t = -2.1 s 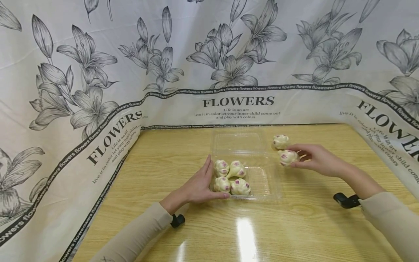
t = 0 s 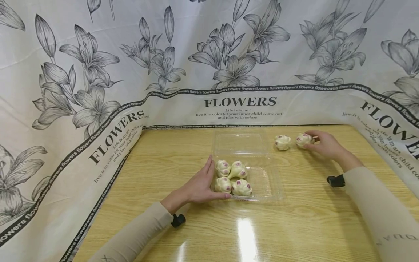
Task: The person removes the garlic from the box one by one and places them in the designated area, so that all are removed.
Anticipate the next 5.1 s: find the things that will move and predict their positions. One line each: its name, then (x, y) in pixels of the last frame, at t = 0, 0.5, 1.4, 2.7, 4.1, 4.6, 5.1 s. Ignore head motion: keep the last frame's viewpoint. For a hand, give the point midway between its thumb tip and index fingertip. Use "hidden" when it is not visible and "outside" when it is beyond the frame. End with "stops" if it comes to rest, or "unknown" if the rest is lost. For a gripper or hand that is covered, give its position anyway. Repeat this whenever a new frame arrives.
right hand: (309, 139) (311, 138) (314, 140) (307, 155) (257, 185) (246, 192) (244, 195)

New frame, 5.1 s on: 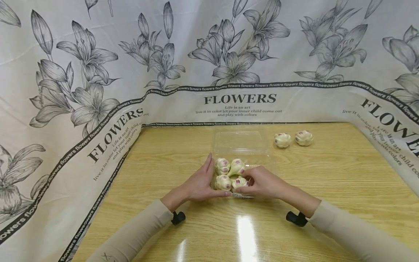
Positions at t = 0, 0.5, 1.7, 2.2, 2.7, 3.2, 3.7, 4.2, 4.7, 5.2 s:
white garlic bulb with purple marks: (240, 184) (243, 184) (242, 184) (244, 181) (252, 174) (264, 168) (273, 164) (283, 160) (298, 156) (321, 147)
right hand: (246, 189) (251, 189) (248, 187) (248, 181) (256, 176) (268, 170) (276, 165) (286, 161) (302, 156) (324, 145)

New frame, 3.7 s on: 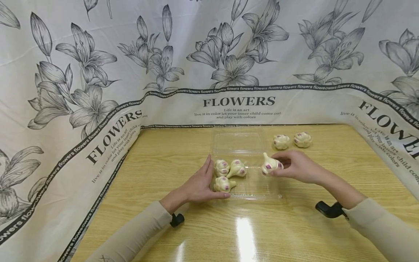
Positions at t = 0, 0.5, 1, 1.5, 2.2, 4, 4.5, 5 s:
white garlic bulb with purple marks: (272, 166) (282, 162) (297, 158) (319, 148) (327, 145) (326, 138) stops
right hand: (275, 167) (285, 162) (300, 158) (323, 147) (329, 143) (333, 139) (336, 140) (339, 142)

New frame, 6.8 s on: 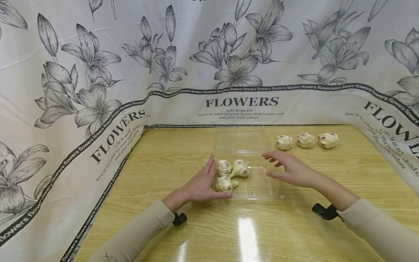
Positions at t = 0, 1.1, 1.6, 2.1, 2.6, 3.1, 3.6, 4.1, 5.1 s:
white garlic bulb with purple marks: (240, 169) (240, 169) (241, 177) (243, 180) (242, 182) (242, 185) (241, 186) (242, 183) (257, 170)
right hand: (271, 163) (252, 170) (253, 174) (254, 177) (252, 181) (249, 185) (247, 186) (247, 186) (262, 174)

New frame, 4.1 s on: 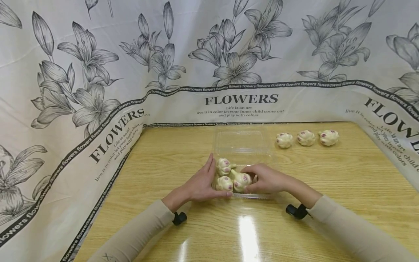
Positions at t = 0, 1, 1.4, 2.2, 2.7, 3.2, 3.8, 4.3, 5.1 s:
white garlic bulb with purple marks: (242, 181) (257, 167) (265, 161) (287, 155) (292, 159) stops
right hand: (248, 184) (263, 172) (270, 166) (291, 159) (298, 163) (297, 164) (299, 158) stops

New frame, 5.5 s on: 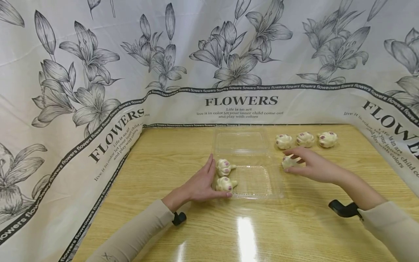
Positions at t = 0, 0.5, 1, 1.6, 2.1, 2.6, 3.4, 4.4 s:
right hand: (290, 161) (277, 165) (262, 174) (243, 180) (231, 181) (233, 180) (227, 181) (230, 185)

